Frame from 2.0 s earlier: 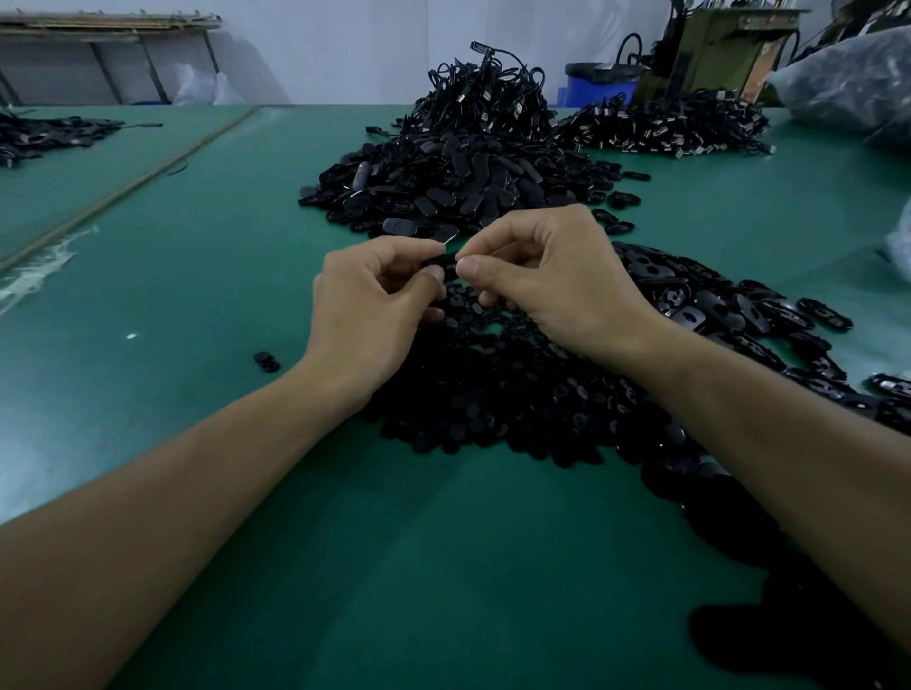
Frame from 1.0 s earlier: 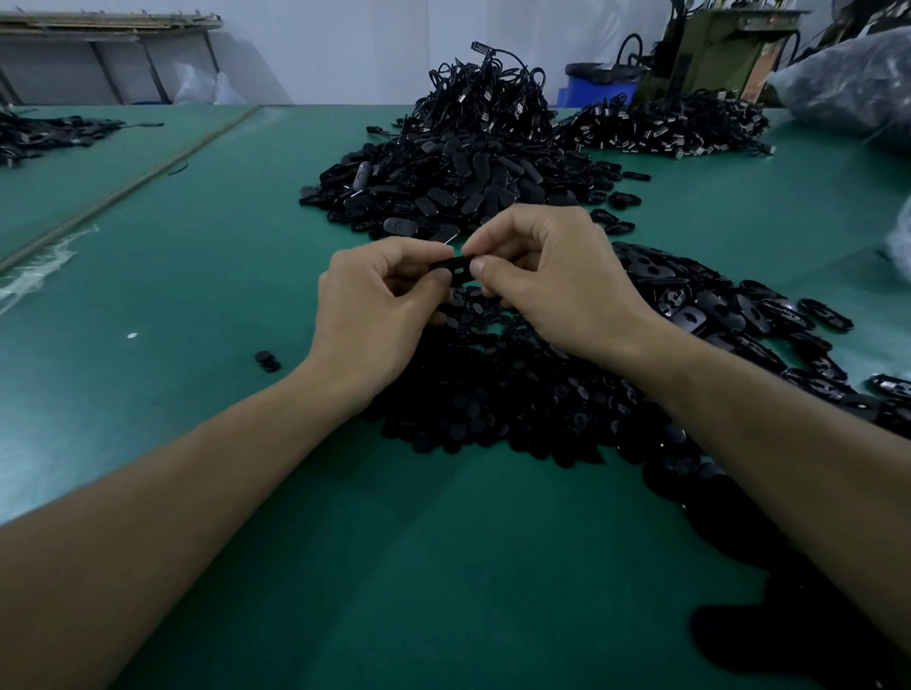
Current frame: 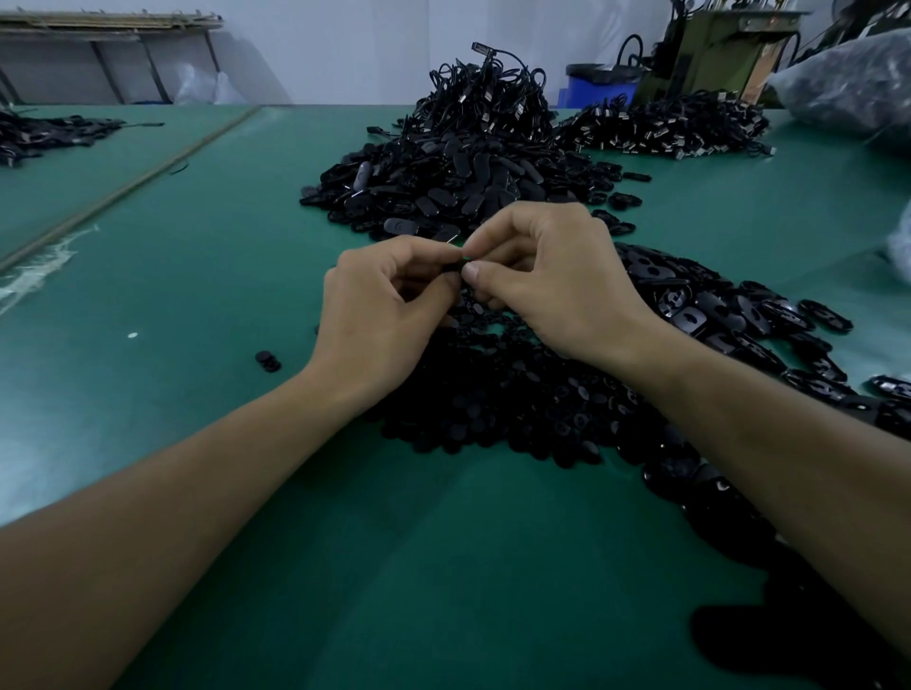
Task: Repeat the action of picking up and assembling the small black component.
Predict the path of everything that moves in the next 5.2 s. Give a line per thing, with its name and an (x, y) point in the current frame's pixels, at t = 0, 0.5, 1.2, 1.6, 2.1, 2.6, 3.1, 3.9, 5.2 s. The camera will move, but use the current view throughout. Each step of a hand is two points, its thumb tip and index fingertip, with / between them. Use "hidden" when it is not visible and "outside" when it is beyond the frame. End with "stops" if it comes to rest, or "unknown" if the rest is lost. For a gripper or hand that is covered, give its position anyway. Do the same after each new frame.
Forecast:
black oval plastic shell: (454, 267) (452, 264) (460, 269) (442, 273) (455, 265) (460, 268) (457, 258) (386, 261) hidden
left hand: (454, 274)/(468, 253) (450, 269)/(462, 247) (462, 280)/(474, 252) (454, 279)/(462, 266) (456, 275)/(457, 256) (464, 276)/(462, 257) (450, 258)/(447, 243) (386, 260)/(373, 250) (438, 276)/(451, 272)
right hand: (468, 266)/(464, 255) (473, 271)/(466, 270) (479, 268)/(473, 264) (474, 275)/(450, 276) (475, 272)/(466, 262) (477, 273)/(480, 267) (478, 248)/(468, 245) (572, 289)/(596, 297) (615, 285)/(613, 285)

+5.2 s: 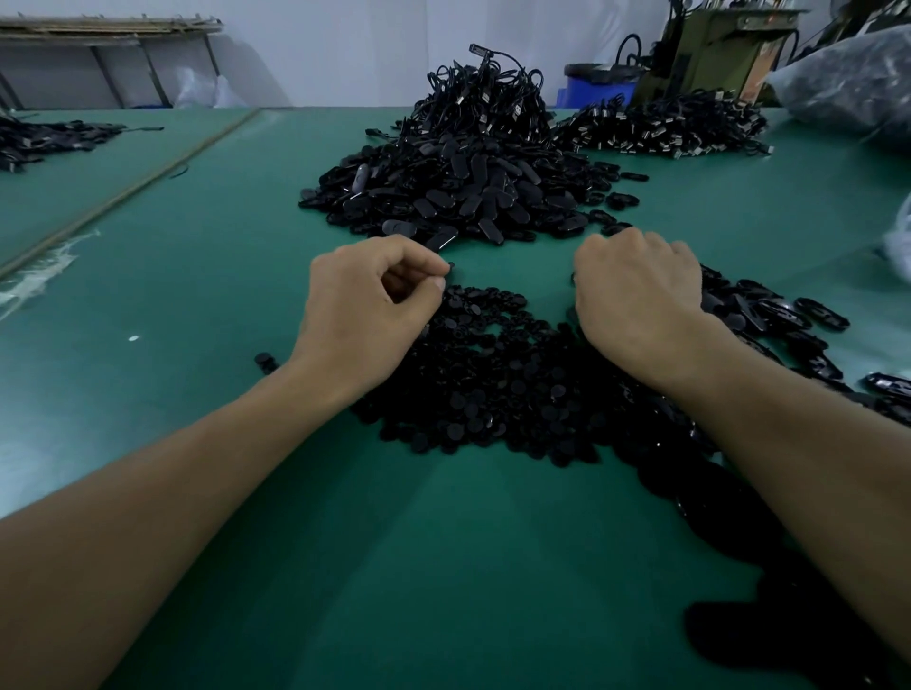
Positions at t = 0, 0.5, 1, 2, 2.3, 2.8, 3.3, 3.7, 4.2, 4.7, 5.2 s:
black oval plastic shell: hidden (512, 264) (465, 266) (462, 252) (451, 260) (443, 268) (437, 269) (439, 272) (444, 272) (448, 266) (451, 268)
small round black button: hidden hidden hidden hidden hidden hidden (479, 290) (467, 276) (467, 261) hidden hidden
left hand: (435, 277)/(448, 274) (472, 271)/(474, 255) (456, 272)/(457, 270) (452, 262)/(443, 267) (436, 264)/(441, 250) (430, 259)/(436, 242) (422, 257)/(431, 244) (425, 259)/(432, 246) (430, 263)/(438, 249) (451, 275)/(452, 259) (455, 282)/(460, 256)
right hand: (612, 285)/(609, 284) (490, 257)/(476, 251) (475, 270)/(476, 265) (463, 287)/(459, 289) (465, 329)/(464, 332) (475, 281)/(476, 284) (480, 285)/(472, 280) (472, 274)/(467, 274) (468, 264)/(465, 261) (465, 265)/(461, 264) (471, 272)/(465, 266)

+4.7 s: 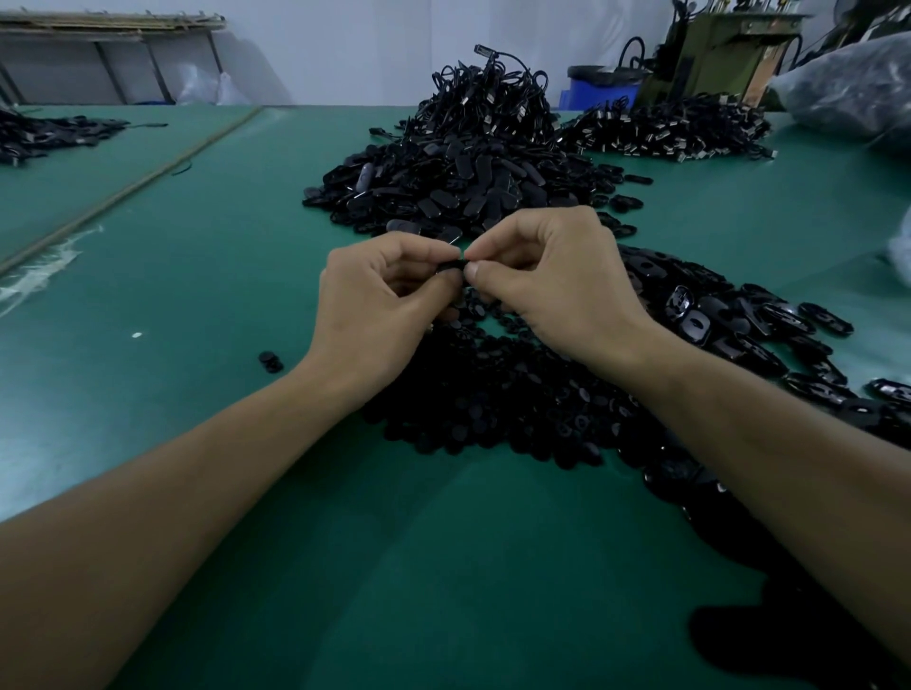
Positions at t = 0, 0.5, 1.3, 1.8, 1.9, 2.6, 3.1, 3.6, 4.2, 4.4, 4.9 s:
left hand: (457, 275)/(458, 260) (460, 282)/(466, 257) (455, 278)/(465, 259) (455, 274)/(458, 259) (459, 277)/(462, 259) (461, 281)/(452, 256) (462, 286)/(450, 256) (452, 272)/(446, 251) (453, 279)/(448, 254) (457, 284)/(451, 257) (444, 277)/(434, 253)
right hand: (470, 266)/(467, 264) (477, 273)/(470, 266) (470, 270)/(453, 262) (473, 269)/(471, 261) (474, 270)/(470, 269) (471, 271)/(460, 256) (468, 274)/(458, 256) (474, 271)/(472, 243) (467, 271)/(465, 248) (468, 276)/(463, 260) (481, 260)/(469, 241)

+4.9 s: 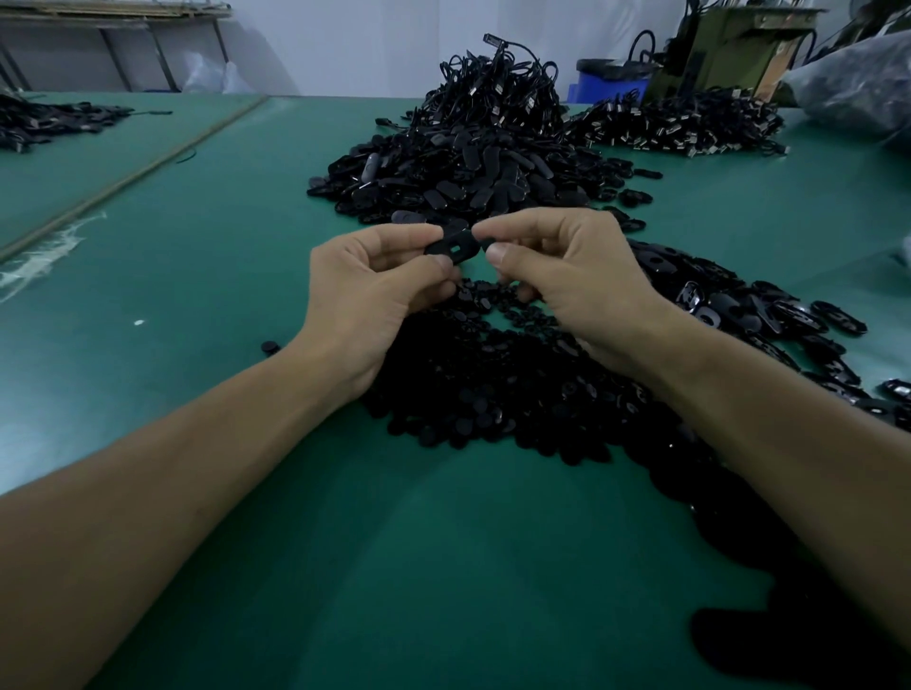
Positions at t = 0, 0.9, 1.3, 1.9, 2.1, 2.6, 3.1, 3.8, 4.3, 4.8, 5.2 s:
black oval plastic shell: (453, 248) (463, 256) (464, 263) (468, 265) (471, 264) (465, 269) (460, 270) (467, 267) stops
left hand: (450, 268)/(440, 243) (462, 276)/(460, 244) (462, 275)/(466, 249) (460, 278)/(473, 249) (461, 282)/(471, 256) (466, 279)/(471, 263) (455, 277)/(461, 264) (464, 275)/(461, 258) (470, 276)/(466, 260) (468, 273)/(464, 255) (463, 273)/(457, 261)
right hand: (488, 251)/(476, 231) (488, 251)/(473, 246) (487, 256)/(471, 255) (491, 259)/(480, 256) (489, 260)/(486, 251) (485, 272)/(489, 274) (475, 274)/(467, 258) (481, 276)/(475, 267) (482, 268)/(483, 266) (482, 267)/(478, 264) (482, 261)/(467, 259)

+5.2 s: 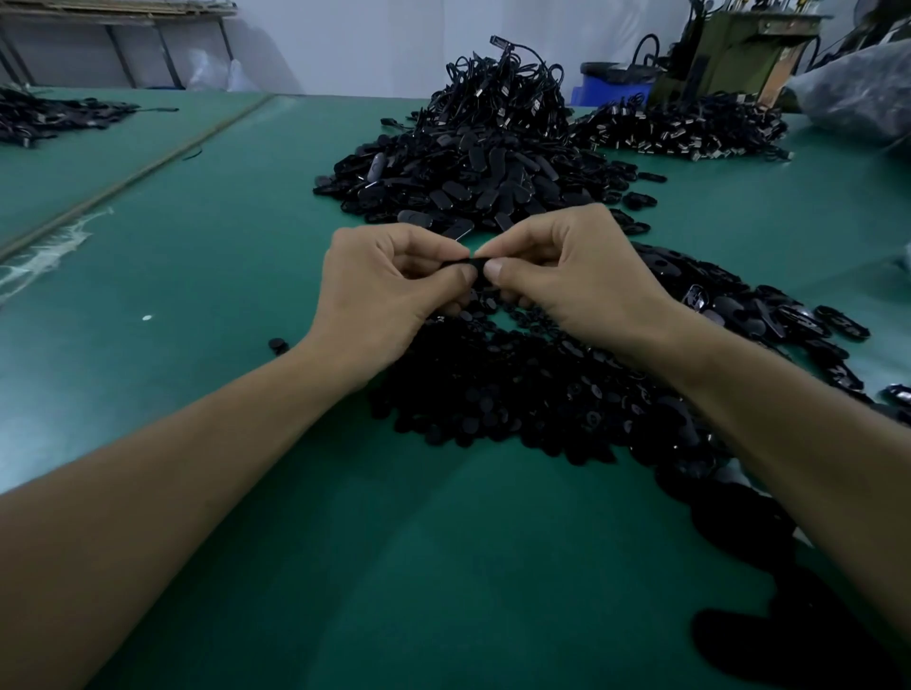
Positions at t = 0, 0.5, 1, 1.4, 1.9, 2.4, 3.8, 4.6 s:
black oval plastic shell: (474, 265) (404, 250) hidden hidden hidden hidden hidden hidden
black oval plastic shell: hidden hidden (526, 271) (492, 254) (485, 258) (471, 266) (464, 263) (480, 262)
small round black button: hidden hidden hidden hidden hidden hidden (510, 263) (491, 257)
left hand: (470, 273)/(465, 261) (400, 246)/(395, 222) (418, 244)/(409, 226) (476, 266)/(484, 253) (470, 255)/(467, 241) (460, 230)/(470, 242) (448, 251)/(449, 241) (466, 261)/(469, 245)
right hand: (490, 261)/(475, 260) (593, 287)/(570, 288) (530, 249)/(514, 217) (502, 247)/(498, 247) (500, 254)/(502, 252) (515, 275)/(509, 272) (511, 265)/(498, 261) (495, 257)/(490, 250)

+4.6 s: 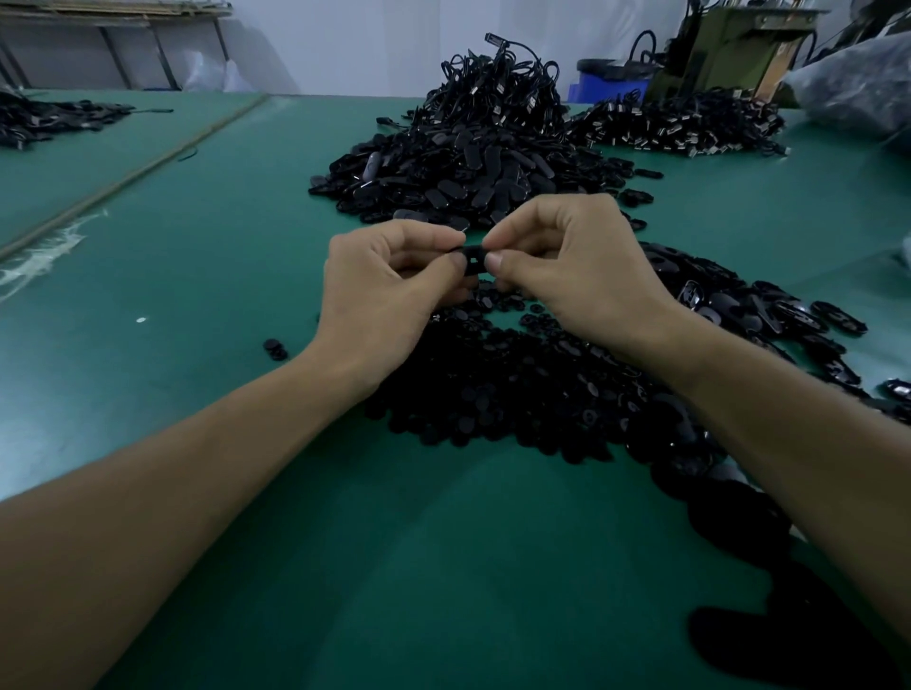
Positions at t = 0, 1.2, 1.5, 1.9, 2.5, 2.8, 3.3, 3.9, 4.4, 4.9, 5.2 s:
black oval plastic shell: (474, 260) (459, 254) (452, 254) (465, 261) (474, 261) (476, 260) (447, 246) (395, 253) hidden hidden hidden
black oval plastic shell: hidden hidden hidden hidden hidden hidden hidden hidden (517, 251) (472, 248) (480, 258)
left hand: (460, 260)/(463, 243) (461, 263)/(464, 243) (460, 263)/(460, 245) (458, 259)/(449, 241) (466, 266)/(462, 247) (475, 272)/(472, 254) (439, 248)/(434, 231) (406, 254)/(397, 237) (443, 242)/(452, 250) (456, 243)/(462, 246) (463, 258)/(458, 243)
right hand: (489, 255)/(484, 248) (476, 260)/(463, 245) (472, 263)/(453, 242) (478, 257)/(470, 237) (485, 266)/(487, 262) (487, 263)/(493, 260) (516, 242)/(494, 235) (591, 281)/(611, 290) (509, 237)/(522, 231) (480, 255)/(481, 237) (492, 255)/(490, 242)

